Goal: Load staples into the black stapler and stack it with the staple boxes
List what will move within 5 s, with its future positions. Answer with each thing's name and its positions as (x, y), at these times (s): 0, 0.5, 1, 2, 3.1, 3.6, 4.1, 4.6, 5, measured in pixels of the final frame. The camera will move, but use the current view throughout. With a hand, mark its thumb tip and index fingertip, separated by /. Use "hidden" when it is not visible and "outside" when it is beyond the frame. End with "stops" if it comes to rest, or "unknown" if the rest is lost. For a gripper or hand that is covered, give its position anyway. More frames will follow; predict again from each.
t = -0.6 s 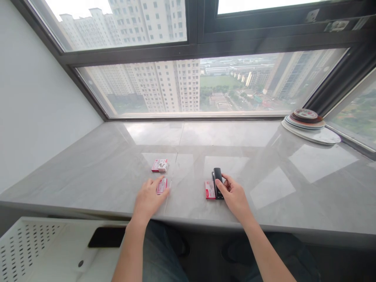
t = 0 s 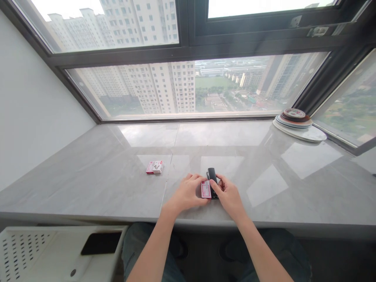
black stapler: (212, 182) (213, 182) (212, 183) (213, 182) (239, 178) (258, 176) (280, 174) stops
pink staple box: (206, 193) (206, 193) (206, 193) (206, 193) (234, 187) (273, 185) (272, 185) stops
pink staple box: (206, 189) (205, 189) (205, 189) (205, 189) (233, 185) (273, 182) stops
pink staple box: (150, 168) (149, 166) (156, 186) (205, 187) (233, 181) (273, 178) stops
small white patterned box: (157, 166) (157, 166) (157, 166) (163, 166) (227, 168) (262, 164) stops
left hand: (208, 199)/(211, 185) (169, 168)/(173, 161) (160, 192)/(158, 179) (168, 167)/(167, 167) (227, 169)/(218, 162) (268, 164)/(255, 161) (227, 181)/(230, 178) (194, 184)/(194, 173) (197, 183)/(193, 170)
right hand: (213, 181)/(214, 177) (214, 181)/(214, 177) (213, 180)/(214, 177) (220, 192)/(222, 179) (236, 193)/(232, 183) unknown

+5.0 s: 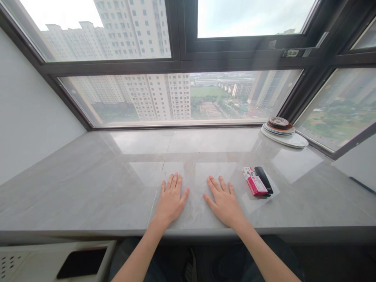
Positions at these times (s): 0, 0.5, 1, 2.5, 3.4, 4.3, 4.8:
black stapler: (264, 180) (264, 180) (264, 180) (264, 180) hidden (218, 187) (221, 190)
pink staple box: (257, 188) (257, 188) (257, 188) (257, 188) (257, 188) (198, 178) (170, 174)
pink staple box: (258, 184) (258, 184) (258, 184) (258, 184) (258, 184) (189, 185) (167, 171)
left hand: (187, 190)/(183, 177) (187, 190)/(185, 177) (197, 193)/(192, 177) (196, 194)/(193, 178) (196, 193)/(192, 178) (194, 186)/(185, 173) (173, 172)/(167, 169)

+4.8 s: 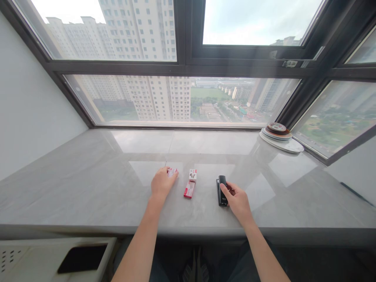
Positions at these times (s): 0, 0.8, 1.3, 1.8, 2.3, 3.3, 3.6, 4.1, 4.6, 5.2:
black stapler: (222, 190) (219, 190) (202, 187) (205, 185) (206, 186) (206, 186) (206, 186) (206, 186) (198, 185) (201, 183)
pink staple box: (189, 190) (192, 183) (198, 199) (197, 199) (199, 201) (191, 200) (198, 200) (200, 200) (201, 199) (177, 201)
pink staple box: (170, 171) (155, 192) stops
left hand: (175, 172)/(170, 168) (194, 189)/(191, 178) (199, 210)/(202, 193) (189, 206)/(193, 193) (192, 208)/(192, 198) (189, 207)/(191, 194) (187, 204)/(188, 197) (192, 197)/(194, 197) (196, 199)/(196, 193) (179, 201)/(177, 199)
right hand: (223, 185)/(223, 184) (217, 189)/(221, 180) (200, 189)/(196, 180) (229, 176)/(222, 175) (205, 197)/(208, 206) (191, 196)/(191, 199) (205, 200)/(205, 202) (216, 195)/(218, 198) (200, 184)/(203, 180) (203, 185)/(204, 182)

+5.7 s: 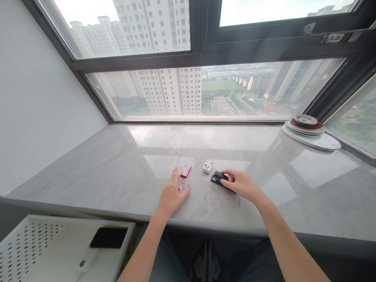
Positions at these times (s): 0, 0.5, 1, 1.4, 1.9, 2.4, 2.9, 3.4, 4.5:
black stapler: (222, 181) (230, 186) (211, 185) (175, 180) (168, 177) stops
pink staple box: (183, 186) hidden hidden hidden hidden hidden (160, 183) stops
pink staple box: (186, 171) (194, 165) (197, 172) (164, 169) (158, 167) stops
small white patterned box: (208, 166) (208, 166) (204, 174) (169, 172) (162, 169) stops
left hand: (187, 187)/(184, 172) (205, 178)/(201, 163) (203, 185)/(206, 176) (170, 182)/(173, 173) (161, 177)/(166, 170) (162, 179)/(166, 171) (208, 194)/(208, 179) unknown
right hand: (223, 181)/(221, 176) (230, 182)/(231, 186) (213, 187)/(211, 182) (175, 185)/(175, 180) (167, 181)/(168, 177) (198, 182)/(201, 172) (223, 196)/(225, 180) stops

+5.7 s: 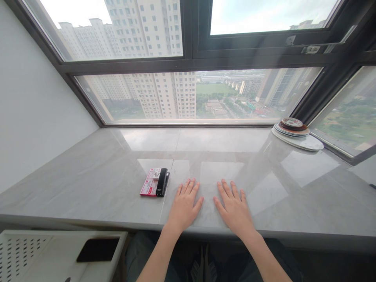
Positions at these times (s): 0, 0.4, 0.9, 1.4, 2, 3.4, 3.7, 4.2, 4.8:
black stapler: (162, 182) (162, 182) (162, 182) (162, 182) (173, 180) (215, 176) stops
pink staple box: (153, 188) (153, 188) (153, 188) (153, 188) (153, 188) (157, 184) (185, 198) (211, 196) (206, 194)

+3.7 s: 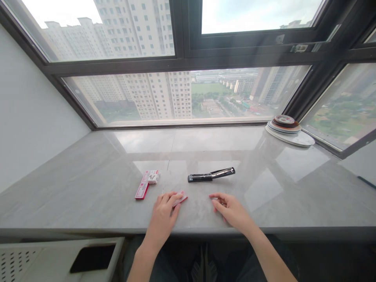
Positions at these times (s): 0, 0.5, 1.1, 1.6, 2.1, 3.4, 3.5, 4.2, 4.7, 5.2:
black stapler: (210, 176) (210, 176) (210, 176) (210, 176) (210, 176) (213, 184) (213, 185) (214, 182) (204, 184) (222, 188)
pink staple box: (180, 200) (207, 197) (201, 195) (212, 196) (208, 200) (207, 202) (207, 202) (207, 202) (207, 202) (192, 198)
silver strip of staples: hidden hidden (204, 193) (215, 193) (209, 197) (201, 187) hidden hidden hidden hidden
left hand: (179, 204)/(183, 195) (203, 203)/(204, 189) (199, 202)/(201, 187) (199, 195)/(199, 186) (193, 184)/(190, 175) (199, 194)/(198, 188) (199, 194)/(198, 188) (200, 193)/(198, 187) (194, 192)/(196, 185) (194, 206)/(200, 187)
right hand: (213, 200)/(210, 200) (213, 192)/(216, 199) (208, 194)/(206, 197) (219, 200)/(216, 192) (208, 200)/(206, 200) (208, 192)/(206, 189) (208, 195)/(205, 190) (222, 175)/(220, 173) (209, 187)/(209, 185) (219, 187)/(227, 190)

